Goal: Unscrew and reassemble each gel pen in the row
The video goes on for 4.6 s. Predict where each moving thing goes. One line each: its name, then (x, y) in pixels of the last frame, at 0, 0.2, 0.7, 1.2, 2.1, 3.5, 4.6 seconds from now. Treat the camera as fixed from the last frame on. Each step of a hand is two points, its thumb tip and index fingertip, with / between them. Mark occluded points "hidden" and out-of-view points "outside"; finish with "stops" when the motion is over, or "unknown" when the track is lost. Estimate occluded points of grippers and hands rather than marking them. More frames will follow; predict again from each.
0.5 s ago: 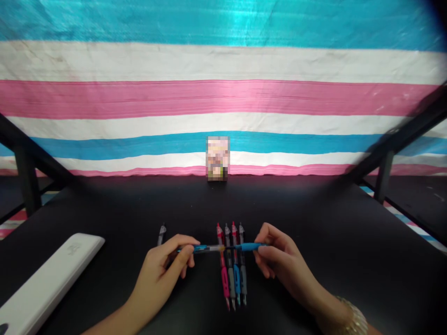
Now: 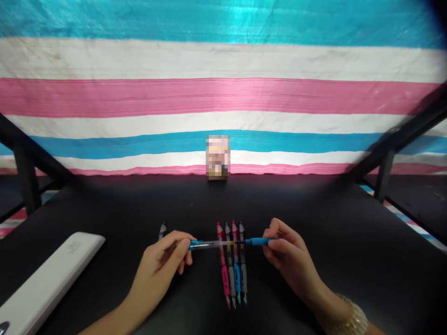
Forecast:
blue gel pen: (225, 243) (225, 242) (224, 243) (216, 253) (215, 249) (217, 255) (196, 248)
left hand: (190, 240)/(195, 245) (190, 238)/(194, 245) (190, 238)/(195, 245) (196, 247)/(198, 250) (195, 243)/(198, 248) (198, 247)/(200, 250) (181, 226)/(184, 221)
right hand: (267, 242)/(273, 241) (269, 241)/(275, 239) (267, 241)/(274, 241) (248, 256)/(245, 255) (245, 253)/(242, 240) (248, 254)/(262, 275) (243, 267)/(234, 271)

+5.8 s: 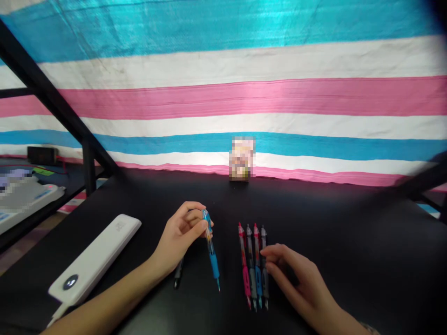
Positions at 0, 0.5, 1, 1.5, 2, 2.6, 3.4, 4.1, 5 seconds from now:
blue gel pen: (212, 249) (199, 239) (191, 240) (189, 251) (201, 227) stops
pink gel pen: (245, 265) (245, 265) (245, 265) (245, 265) (245, 265) (232, 267) (236, 265) (242, 250) (242, 246)
left hand: (208, 219)/(205, 210) (200, 210)/(197, 199) (199, 213)/(198, 201) (195, 221)/(200, 213) (220, 249)/(240, 242) (233, 258)/(238, 263) (236, 264)/(229, 275) (218, 250)/(226, 242) (217, 246)/(227, 241)
right hand: (269, 264)/(262, 256) (270, 264)/(262, 255) (279, 244)/(272, 237) (267, 196)/(249, 182) (264, 186)/(249, 166) (265, 222)/(253, 197) (264, 259)/(261, 269) (272, 253)/(270, 265) (272, 242)/(276, 259)

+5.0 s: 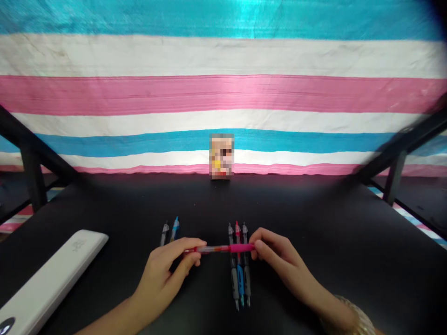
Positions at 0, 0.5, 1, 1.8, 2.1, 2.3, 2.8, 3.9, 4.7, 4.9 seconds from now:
pink gel pen: (221, 248) (220, 248) (224, 241) (224, 238) (223, 240) (220, 245) (220, 252) stops
left hand: (195, 253)/(206, 246) (196, 251)/(204, 246) (190, 239)/(193, 238) (188, 236)/(191, 237) (191, 239)/(193, 240) (194, 243)/(197, 242) (201, 255)/(202, 250) (198, 249)/(199, 246) stops
right hand: (250, 240)/(255, 257) (247, 241)/(251, 254) (264, 236)/(268, 240) (270, 233)/(275, 237) (266, 235)/(271, 240) (256, 247)/(258, 250) (252, 251)/(253, 262) (246, 256)/(244, 250) (251, 250)/(251, 265) (250, 251)/(253, 268)

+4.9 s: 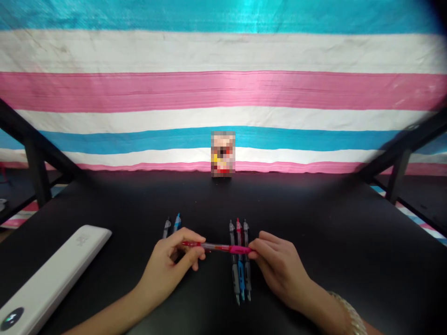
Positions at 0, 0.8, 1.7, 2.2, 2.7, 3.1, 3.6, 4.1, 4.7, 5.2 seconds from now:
pink gel pen: (219, 248) (206, 240) (188, 265) (186, 267) (179, 267) (174, 255) (164, 265) (182, 239) stops
grey gel pen: (235, 262) (235, 262) (235, 262) (235, 262) (235, 262) (235, 262) (235, 262) (226, 260) (218, 264) (217, 265)
left hand: (203, 246)/(204, 244) (191, 224)/(194, 216) (195, 229)/(191, 217) (196, 232)/(193, 218) (193, 228)/(191, 214) (190, 222)/(187, 206) (187, 223)/(190, 221) (221, 269)/(235, 261) (212, 262)/(227, 259) (217, 274)/(220, 259)
right hand: (251, 247)/(254, 264) (249, 261)/(238, 269) (248, 253)/(258, 270) (248, 251)/(244, 255) (250, 251)/(244, 252) (250, 252)/(243, 252) (249, 251)/(243, 252) (254, 246)/(248, 247) (240, 282)/(241, 281) (243, 264)/(238, 266)

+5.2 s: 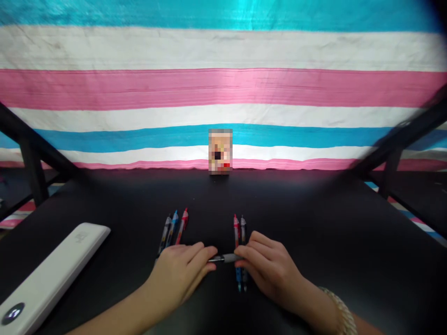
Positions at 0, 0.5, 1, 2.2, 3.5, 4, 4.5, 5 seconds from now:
grey gel pen: (214, 259) (220, 242) (219, 238) (219, 236) (224, 227) (223, 226) (221, 237) (221, 238)
left hand: (214, 267)/(217, 253) (193, 247)/(203, 239) (194, 240)/(203, 232) (193, 238)/(203, 231) (188, 227)/(193, 225) (189, 228)/(193, 227) (196, 236)/(200, 234) (199, 240)/(202, 238)
right hand: (239, 257)/(235, 259) (246, 245)/(245, 245) (248, 233)/(250, 251) (247, 232)/(252, 247) (269, 225)/(273, 228) (269, 225)/(274, 228) (250, 237)/(255, 237) (254, 234)/(251, 237)

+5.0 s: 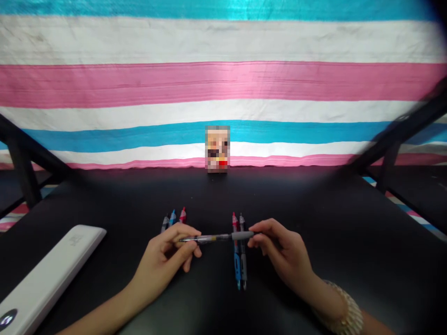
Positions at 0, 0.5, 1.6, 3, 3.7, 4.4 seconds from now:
grey gel pen: (219, 237) (216, 232) (212, 236) (217, 245) (216, 244) (196, 243)
left hand: (197, 240)/(200, 238) (191, 235)/(195, 234) (194, 236)/(196, 234) (201, 245)/(201, 241) (198, 243)/(200, 238) (189, 217)/(183, 194)
right hand: (253, 232)/(250, 235) (248, 239)/(243, 224) (250, 237)/(243, 241) (251, 249)/(249, 251) (246, 247)/(257, 264) (252, 245)/(242, 237)

